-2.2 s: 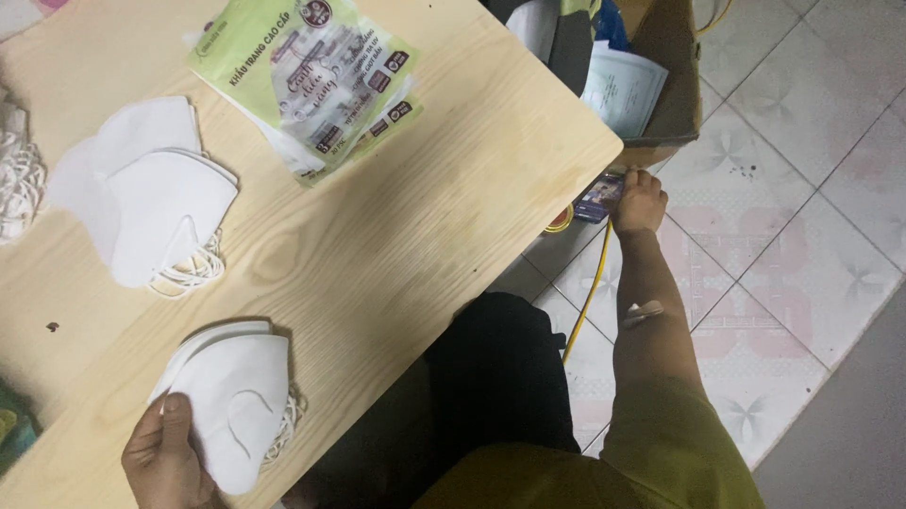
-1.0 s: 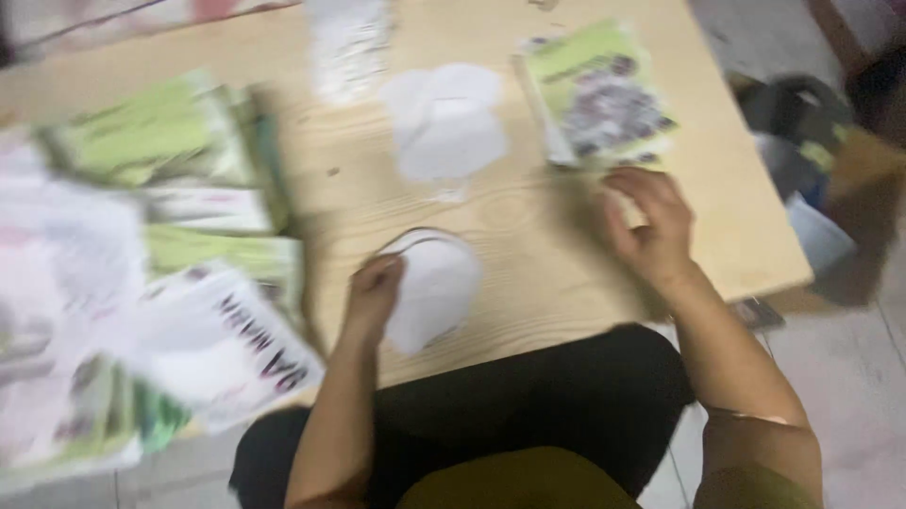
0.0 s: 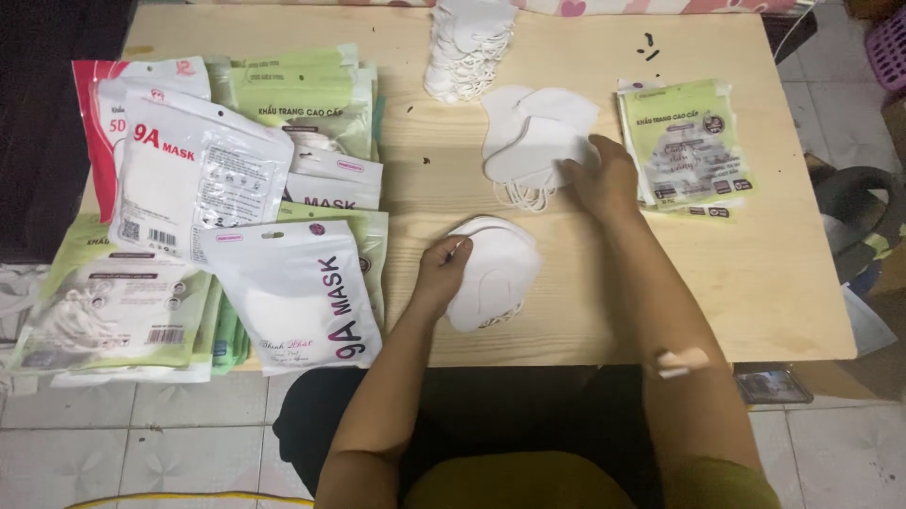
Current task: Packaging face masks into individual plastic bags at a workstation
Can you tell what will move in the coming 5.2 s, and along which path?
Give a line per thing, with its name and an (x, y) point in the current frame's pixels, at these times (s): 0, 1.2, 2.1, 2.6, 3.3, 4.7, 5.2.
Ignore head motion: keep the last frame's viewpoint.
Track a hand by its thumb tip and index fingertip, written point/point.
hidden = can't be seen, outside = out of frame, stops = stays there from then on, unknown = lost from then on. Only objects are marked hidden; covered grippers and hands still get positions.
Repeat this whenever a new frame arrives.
white folded mask: (541, 156) (512, 268) (505, 272) (498, 270) (498, 273) hidden hidden
white folded mask: hidden (541, 158) (541, 158) (541, 158) (535, 154) (504, 265) (499, 270)
right hand: (568, 161)/(593, 134) (539, 239)/(540, 223) (532, 236)/(533, 228) (559, 191)/(565, 182) (557, 173)/(588, 135) (536, 225)/(535, 209) (517, 236)/(514, 232)

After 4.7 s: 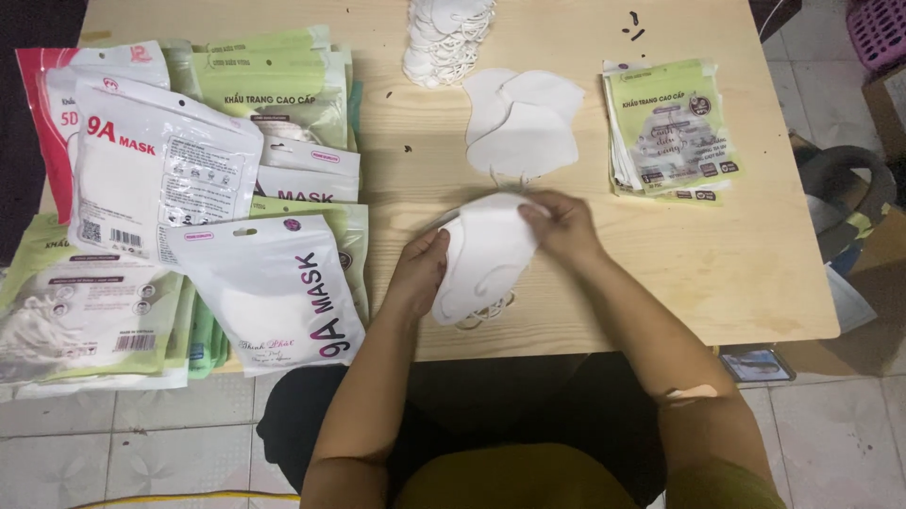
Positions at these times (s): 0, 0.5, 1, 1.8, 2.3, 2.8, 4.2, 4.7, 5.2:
small stack of white masks: (470, 276) (479, 265) (467, 275) (387, 326) stops
white folded mask: (490, 254) (484, 259) (477, 266) (443, 281) (443, 281) (443, 281) hidden hidden hidden
white and purple 9A mask pack: (273, 291) (273, 291) (273, 291) (277, 297) (270, 291) (268, 252) (220, 107) (232, 139) (338, 76)
white 9A mask pack with red lettering: (163, 173) (163, 173) (163, 173) (163, 173) (163, 173) (104, 189) outside outside outside
left hand: (446, 233)/(459, 233) (448, 228)/(461, 225) (451, 246)/(441, 217) (258, 386)/(226, 361) (271, 371)/(253, 348) (172, 309)/(132, 217) (144, 226)/(77, 133) (276, 269)/(197, 219) (276, 231)/(241, 200)
right hand: (522, 212)/(520, 196) (502, 224)/(499, 221) (519, 217)/(516, 203) (302, 317)/(326, 258) (295, 299)/(314, 252) (296, 259)/(320, 216) (250, 99)/(334, 69) (310, 175)/(331, 158) (409, 127)/(408, 116)

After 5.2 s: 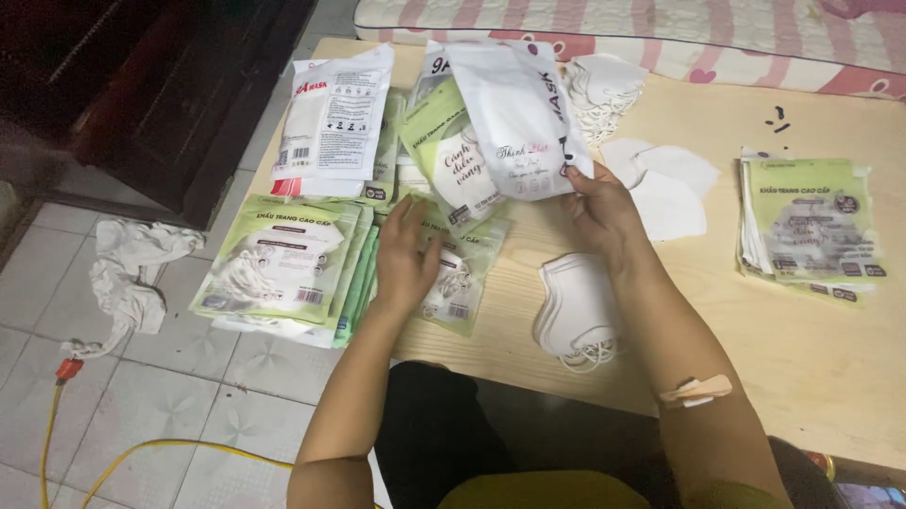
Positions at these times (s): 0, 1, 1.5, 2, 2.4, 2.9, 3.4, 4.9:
white and purple 9A mask pack: (521, 120) (565, 232) (594, 178) (561, 177) (581, 174) (581, 174) (581, 174) hidden
purple 9A mask pack with printed instructions: (442, 68) (442, 68) (442, 68) (442, 68) (479, 62) (469, 64) (470, 59) (553, 174)
white 9A mask pack with red lettering: (334, 120) (334, 120) (281, 133) (299, 129) (285, 137) (277, 138) (273, 140) (266, 155)
green mask pack with script lettering: (385, 148) (385, 148) (357, 124) (371, 129) (360, 135) (355, 127) (354, 124) (351, 145)
left hand: (441, 233)/(426, 202) (484, 235)/(429, 198) (340, 147)/(304, 144) (347, 158)/(316, 154) (309, 173)/(299, 152) (310, 182)/(308, 180) (309, 180)/(307, 174) (309, 186)/(306, 183)
right hand: (566, 170)/(565, 161) (581, 244)/(572, 227) (606, 192)/(621, 184) (572, 181)/(621, 151) (526, 132)/(511, 96) (512, 142)/(503, 105) (500, 123)/(501, 100) (555, 250)/(560, 222)

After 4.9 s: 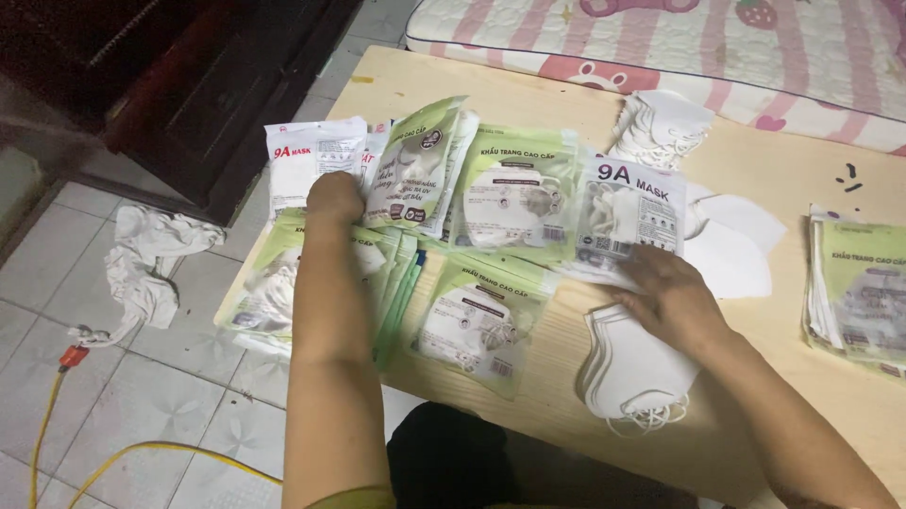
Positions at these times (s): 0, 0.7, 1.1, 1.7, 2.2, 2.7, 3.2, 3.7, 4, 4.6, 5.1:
white 9A mask pack with red lettering: (316, 163) (437, 85) (665, 230) (631, 222) (683, 220) (683, 220) hidden hidden hidden hidden hidden
green mask pack with script lettering: (416, 165) (416, 165) (416, 165) (410, 155) (617, 170) (681, 217) (625, 212) (640, 222) stops
red and white 5D mask pack: hidden (346, 172) (346, 172) (346, 172) (346, 172) (346, 172) (346, 172) (351, 157) (345, 155) (476, 62) (683, 194)
left hand: (352, 196)/(348, 192) (421, 150)/(426, 152) (594, 301)/(609, 275) (417, 220)/(416, 164) (587, 226)/(610, 198) (538, 254)/(561, 223) (489, 257)/(520, 216) (377, 176)/(340, 167) (364, 181)/(358, 167) (460, 127)/(463, 94) (529, 215)/(511, 164)
right hand: (613, 296)/(620, 265) (595, 254)/(588, 216) (656, 234)/(678, 217) (641, 203)/(679, 179) (739, 214)/(653, 192) (684, 229)/(694, 204) (642, 211)/(686, 179) (701, 266)/(714, 238) (681, 294)/(684, 269) (654, 288)/(664, 225) (698, 187)/(705, 176)

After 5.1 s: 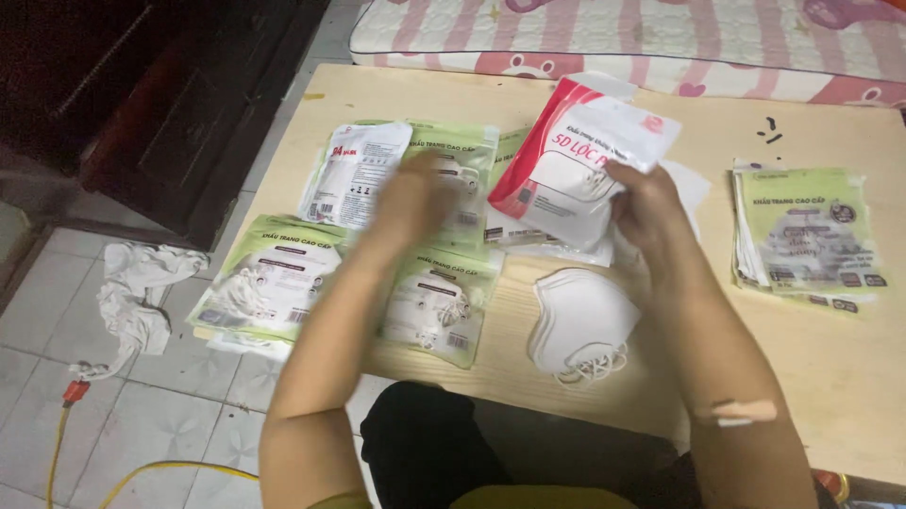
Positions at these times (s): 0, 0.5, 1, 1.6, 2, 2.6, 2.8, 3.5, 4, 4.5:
white 9A mask pack with red lettering: (357, 174) (354, 146) (345, 122) (363, 162) (369, 163) stops
red and white 5D mask pack: (580, 160) (551, 178) (578, 180) (578, 180) (578, 180) (585, 191) (574, 192) (572, 200) stops
green mask pack: (456, 177) (456, 177) (439, 179) (453, 180) (476, 179) (473, 183) (473, 183) (473, 183) (473, 183) hidden
green mask pack: (440, 304) (440, 304) (440, 304) (440, 304) (440, 304) (440, 304) (445, 300) (435, 316) (432, 159) (483, 181)
left hand: (456, 198)/(436, 155) (351, 185)/(342, 172) (322, 158)/(314, 145) (391, 173)/(392, 177) (407, 199)/(407, 185) (443, 246)/(438, 217) (462, 328)/(456, 293) (427, 372)/(442, 333) (416, 225)/(427, 201) (476, 239)/(508, 203)
right hand: (595, 152)/(606, 142) (560, 162)/(578, 128) (447, 225)/(422, 191) (465, 217)/(455, 182) (469, 230)/(453, 204) (614, 170)/(643, 170) (590, 166)/(626, 162) (627, 227)/(648, 198) (658, 297)/(668, 264) (638, 329)/(642, 297)

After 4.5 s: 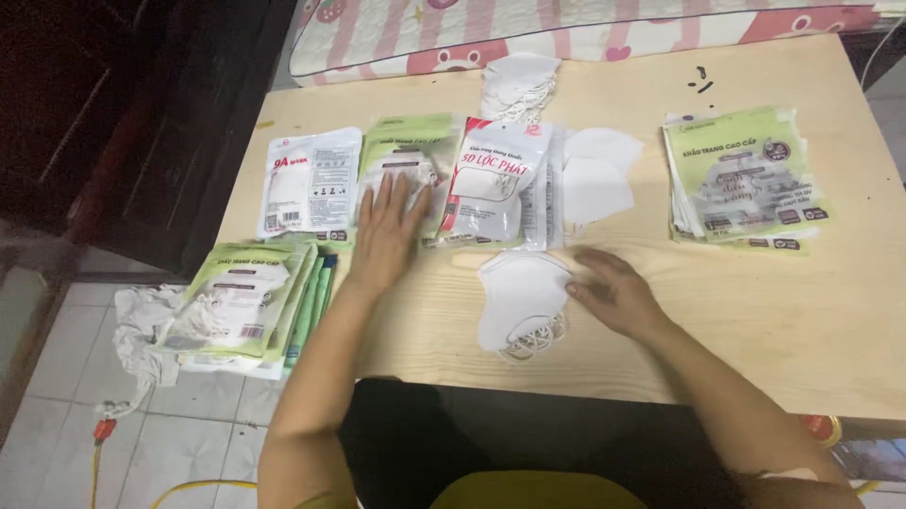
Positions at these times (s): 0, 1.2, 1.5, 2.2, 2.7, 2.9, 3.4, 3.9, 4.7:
small stack of white masks: (522, 301) (565, 311) (568, 310) (595, 308) (611, 300) stops
loose pile of white masks: (599, 173) (598, 173) (595, 171) (688, 212) (715, 216) (727, 210) stops
single white mask: hidden hidden hidden (573, 152) (573, 152) (573, 152) (585, 165) (621, 192) hidden
tall stack of white masks: (520, 88) (520, 88) (520, 88) (520, 88) (520, 88) (520, 88) (520, 88) (520, 88) (581, 52)
stack of empty green bags: (740, 177) (740, 177) (740, 177) (804, 159) stops
left hand: (408, 228)/(428, 190) (525, 303)/(520, 287) (532, 305)/(527, 293) (576, 317)/(550, 289) (557, 285)/(539, 274) (545, 289)/(537, 279) (544, 292)/(539, 285) (549, 293)/(543, 286) (551, 290)/(545, 297)
right hand: (569, 290)/(573, 259) (574, 177)/(620, 113) (574, 178)/(590, 131) (676, 214)/(681, 186) (700, 196)/(720, 159) (621, 152)/(620, 135) (602, 155)/(607, 151) (564, 70)/(584, 79) (578, 53)/(592, 49)

